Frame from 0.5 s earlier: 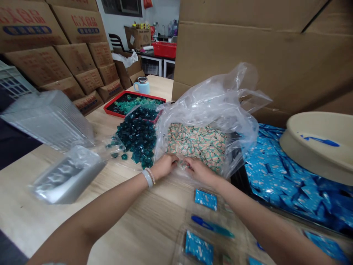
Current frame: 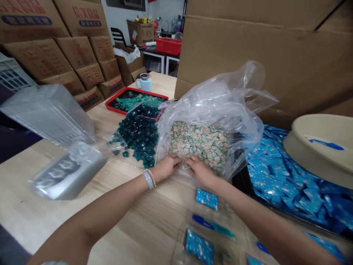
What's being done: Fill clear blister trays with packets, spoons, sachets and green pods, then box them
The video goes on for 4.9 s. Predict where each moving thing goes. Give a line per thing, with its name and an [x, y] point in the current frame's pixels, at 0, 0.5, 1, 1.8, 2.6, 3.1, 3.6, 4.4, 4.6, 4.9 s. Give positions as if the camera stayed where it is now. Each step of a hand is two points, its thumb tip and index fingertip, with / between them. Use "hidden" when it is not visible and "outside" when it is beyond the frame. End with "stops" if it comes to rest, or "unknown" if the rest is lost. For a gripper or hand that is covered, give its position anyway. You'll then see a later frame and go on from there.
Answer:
small beige and green sachet: [180, 160] [186, 158] [316, 254] hidden hidden [322, 257] hidden hidden hidden hidden
small beige and green sachet: [220, 186] [278, 223] outside outside hidden hidden hidden hidden hidden hidden
small beige and green sachet: hidden hidden hidden hidden hidden hidden [171, 152] [176, 157] [174, 155] [175, 154]
small beige and green sachet: hidden hidden hidden hidden hidden hidden [178, 156] [184, 162] [185, 163] [179, 155]
left hand: [180, 166]/[184, 166] [184, 164]/[185, 164] [301, 241]/[291, 235] [311, 242]/[306, 239] outside/[320, 259] [182, 158]/[184, 156] [172, 156]/[174, 155] [175, 159]/[178, 160] [172, 153]/[175, 152] [174, 157]/[175, 157]

